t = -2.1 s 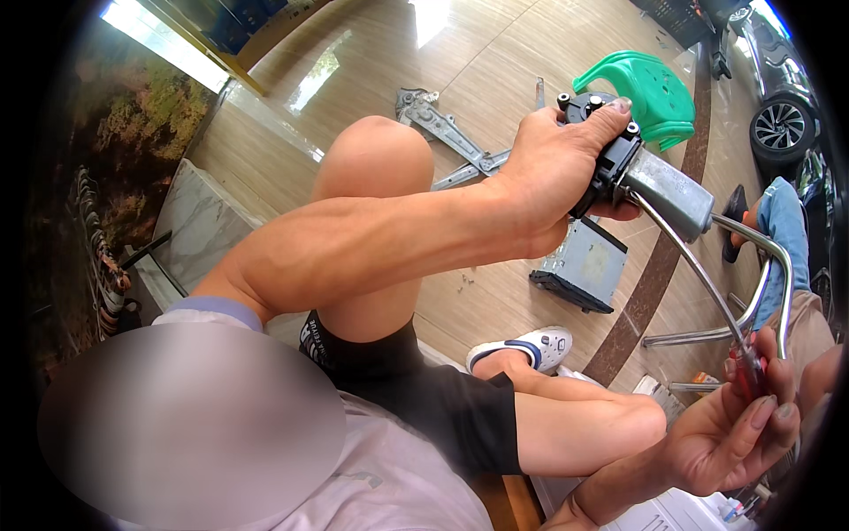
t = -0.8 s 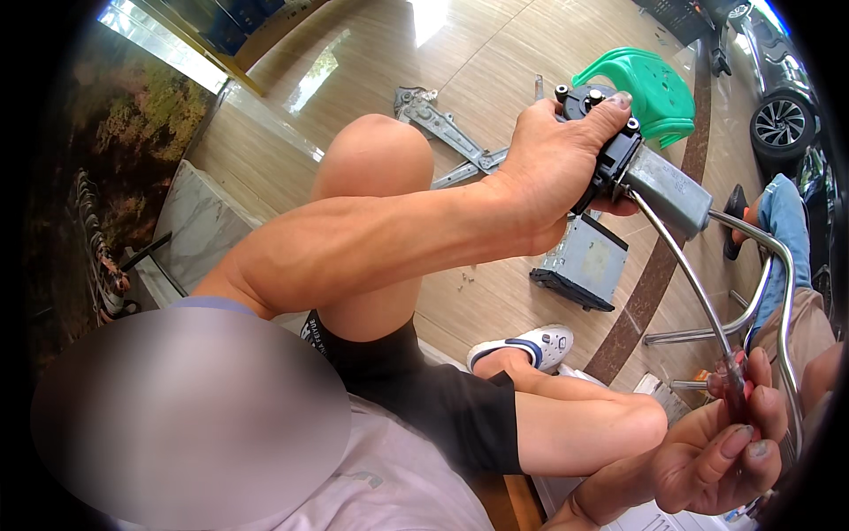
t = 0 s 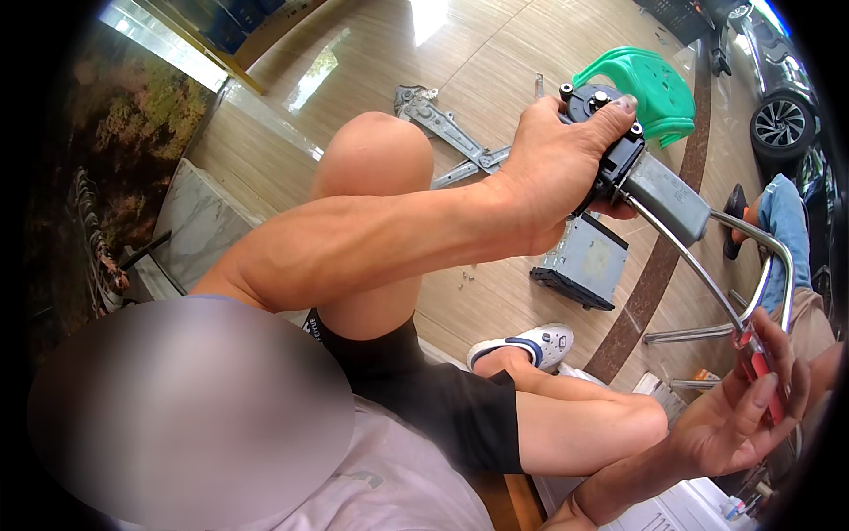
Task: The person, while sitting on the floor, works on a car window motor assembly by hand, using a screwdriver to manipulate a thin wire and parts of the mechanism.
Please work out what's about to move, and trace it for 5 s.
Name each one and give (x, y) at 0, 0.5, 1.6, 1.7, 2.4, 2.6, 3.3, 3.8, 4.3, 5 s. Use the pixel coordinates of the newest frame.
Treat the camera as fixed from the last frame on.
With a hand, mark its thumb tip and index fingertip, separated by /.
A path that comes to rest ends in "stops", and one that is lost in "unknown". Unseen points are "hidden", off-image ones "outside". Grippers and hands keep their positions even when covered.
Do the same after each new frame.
black and silver window motor: (633, 165) (632, 167) (631, 173) (632, 173) (624, 172) (622, 172) (633, 178) stops
right hand: (778, 389)/(801, 343) (777, 387)/(805, 345) (759, 383)/(790, 348) (763, 379)/(797, 345) (764, 382)/(792, 349) (774, 380)/(796, 334) (771, 382)/(796, 335) (766, 389)/(791, 352) (759, 391)/(787, 347) (755, 398)/(788, 356)

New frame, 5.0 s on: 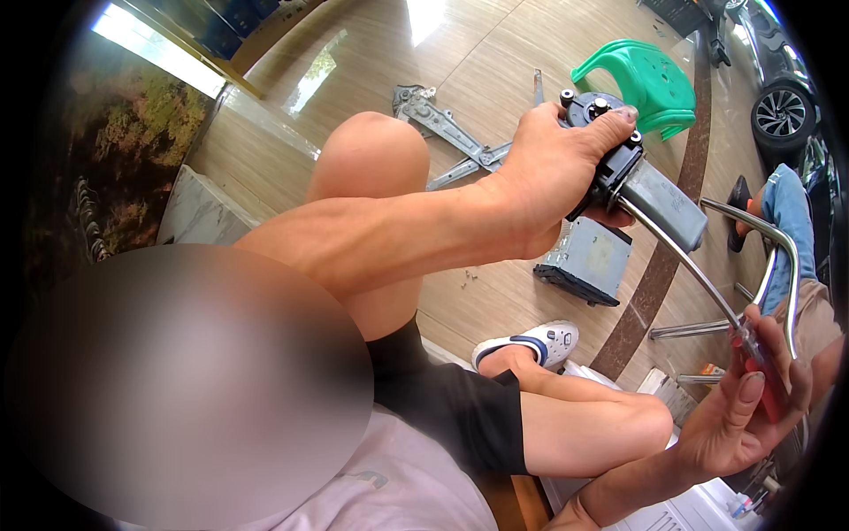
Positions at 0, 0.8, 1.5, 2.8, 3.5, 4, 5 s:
black and silver window motor: (631, 174) (626, 174) (625, 167) (607, 166) (584, 175) (569, 190) (565, 170)
red-handled screwdriver: (716, 296) (712, 295) (707, 291) (654, 291) (612, 300) (598, 314) (599, 301)
left hand: (631, 111)/(611, 130) (627, 112)/(610, 133) (626, 103)/(608, 122) (630, 110)/(604, 119) (609, 122)/(574, 122) (596, 138)/(558, 133) (594, 118)/(553, 115)
right hand: (762, 396)/(795, 353) (772, 382)/(799, 333) (750, 386)/(769, 353) (663, 358)/(700, 332) (630, 348)/(626, 336) (627, 335)/(593, 351) (599, 331)/(617, 302)

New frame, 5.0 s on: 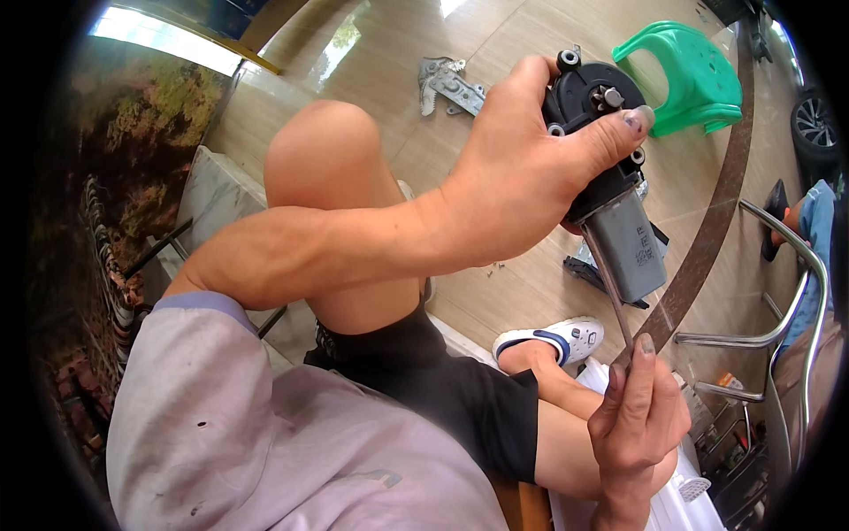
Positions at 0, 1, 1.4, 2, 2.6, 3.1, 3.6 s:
black and silver window motor: (608, 183) (593, 199) (609, 185) (585, 176) (590, 182) (591, 189) (586, 222)
red-handled screwdriver: (626, 332) (602, 333) (615, 335) (661, 316) (651, 332) (653, 314) (621, 327)
left hand: (650, 125)/(597, 111) (637, 149)/(588, 128) (665, 131)/(615, 101) (616, 104)/(590, 115) (625, 110)/(599, 115) (628, 113)/(605, 108) (626, 171)/(605, 139)
right hand: (621, 363)/(645, 338) (605, 362)/(612, 339) (607, 368)/(623, 344) (658, 369)/(681, 332) (640, 371)/(666, 337) (649, 363)/(675, 336) (634, 375)/(619, 353)

